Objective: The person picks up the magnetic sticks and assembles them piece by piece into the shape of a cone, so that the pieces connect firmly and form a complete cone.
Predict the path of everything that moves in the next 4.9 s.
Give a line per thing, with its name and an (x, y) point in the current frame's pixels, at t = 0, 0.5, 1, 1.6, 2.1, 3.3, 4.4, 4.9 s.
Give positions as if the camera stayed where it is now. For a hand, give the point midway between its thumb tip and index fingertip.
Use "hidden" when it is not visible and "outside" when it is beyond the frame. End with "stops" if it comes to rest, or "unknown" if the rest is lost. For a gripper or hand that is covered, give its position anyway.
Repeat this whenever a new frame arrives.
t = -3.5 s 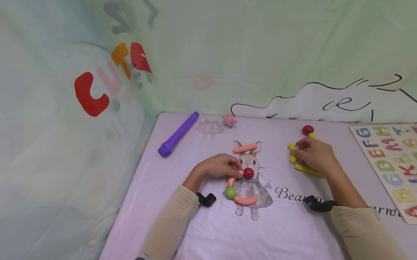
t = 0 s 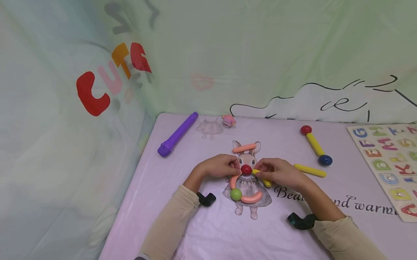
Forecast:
right hand: (264, 173) (264, 173) (264, 173) (264, 173) (264, 173) (288, 163) (333, 153) (331, 157)

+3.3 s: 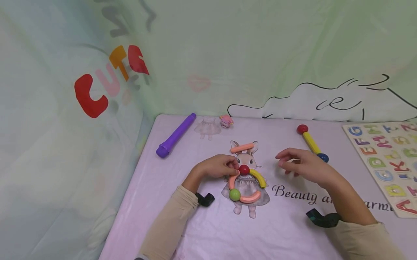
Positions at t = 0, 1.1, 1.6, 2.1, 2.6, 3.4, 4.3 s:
right hand: (285, 162) (329, 151) (328, 155) (327, 157) stops

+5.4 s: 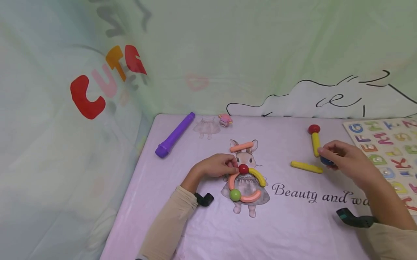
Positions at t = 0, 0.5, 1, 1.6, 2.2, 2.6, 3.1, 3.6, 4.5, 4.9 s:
curved yellow magnetic stick: (259, 176) (258, 176) (257, 174) (256, 173) (255, 170) (251, 166) (247, 165) stops
blue magnetic ball: (327, 160) (287, 174) (280, 178) (276, 180) (274, 179) (272, 177) (267, 174) (261, 171) stops
red magnetic ball: (243, 169) (242, 168) (241, 167) (240, 168) (239, 166) (235, 167) (232, 165) (230, 169) (226, 175) (228, 176)
green magnetic ball: (235, 195) (235, 195) (235, 193) (235, 194) (238, 193) (244, 195) (246, 196) stops
curved pink magnetic stick: (232, 179) (231, 180) (230, 179) (230, 179) (232, 180) (232, 183) (233, 186) stops
curved pink magnetic stick: (251, 198) (252, 198) (252, 196) (252, 196) (255, 192) (258, 187) stops
right hand: (325, 152) (289, 171) (281, 179) (278, 182) (275, 181) (272, 178) (269, 174) (265, 170) stops

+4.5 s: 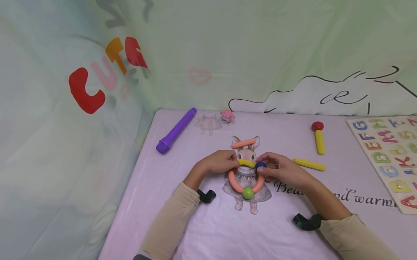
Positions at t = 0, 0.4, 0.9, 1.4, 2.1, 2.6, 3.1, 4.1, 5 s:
curved yellow magnetic stick: (246, 163) (246, 164) (243, 166) (242, 165) (242, 163) (241, 162) (241, 163) (238, 165) (239, 165)
blue magnetic ball: (261, 167) (260, 167) (258, 168) (258, 167) (256, 166) (256, 164) (256, 164) (251, 161) (251, 162)
red magnetic ball: (228, 172) (229, 173) (231, 176) (229, 176) (230, 175) (232, 175) (232, 176) (233, 181) (234, 180)
green magnetic ball: (248, 193) (249, 195) (251, 199) (251, 197) (253, 195) (258, 192) (258, 192) (263, 187) (263, 188)
curved pink magnetic stick: (234, 183) (234, 185) (235, 192) (235, 191) (237, 191) (240, 191) (241, 190) (247, 193) (248, 192)
curved pink magnetic stick: (260, 183) (261, 184) (260, 186) (260, 186) (260, 184) (263, 180) (264, 179) (262, 171) (263, 172)
right hand: (266, 166) (265, 166) (263, 168) (263, 166) (262, 168) (265, 166) (264, 166) (305, 157) (305, 164)

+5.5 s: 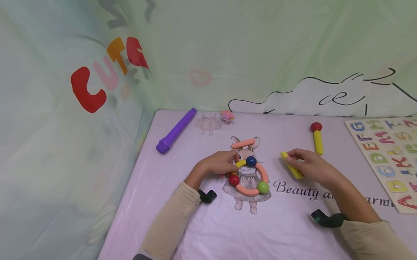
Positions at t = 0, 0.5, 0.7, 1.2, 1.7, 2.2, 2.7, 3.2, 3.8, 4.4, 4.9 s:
straight yellow magnetic stick: (292, 165) (276, 160) (271, 159) (265, 160) (263, 163) (263, 163) (262, 161) (260, 162) (263, 158) (259, 147) (254, 150)
right hand: (293, 158) (281, 154) (275, 156) (269, 157) (268, 161) (268, 162) (266, 161) (265, 164) (268, 159) (264, 147) (258, 155)

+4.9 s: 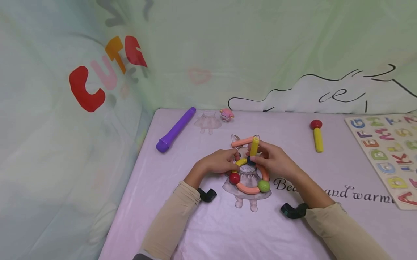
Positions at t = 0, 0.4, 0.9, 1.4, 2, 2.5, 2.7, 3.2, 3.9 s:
curved yellow magnetic stick: (239, 163) (239, 164) (240, 163) (240, 162) (230, 176) (230, 179) stops
blue magnetic ball: (251, 161) (251, 161) (252, 162) (253, 162) (240, 163) (236, 165) (236, 167) stops
straight yellow magnetic stick: (254, 148) (256, 152) (258, 152) (258, 152) (241, 153) (236, 155) (230, 154) (235, 157) (235, 158)
straight pink magnetic stick: (243, 142) (243, 142) (243, 142) (243, 142) (243, 142) (243, 142) (243, 142) (246, 149) (252, 152)
red magnetic ball: (235, 178) (234, 178) (233, 176) (232, 176) (237, 189) (240, 192) (239, 195) stops
green magnetic ball: (264, 186) (263, 187) (261, 188) (261, 188) (263, 178) (262, 174) (261, 179) stops
curved pink magnetic stick: (248, 191) (246, 191) (244, 190) (243, 190) (254, 191) (256, 190) (255, 194) stops
curved pink magnetic stick: (264, 171) (264, 172) (264, 173) (264, 172) (253, 165) (250, 163) (250, 167) stops
right hand: (258, 153) (259, 159) (260, 161) (267, 169) (262, 166) (259, 163) (256, 147) (257, 150) (263, 153)

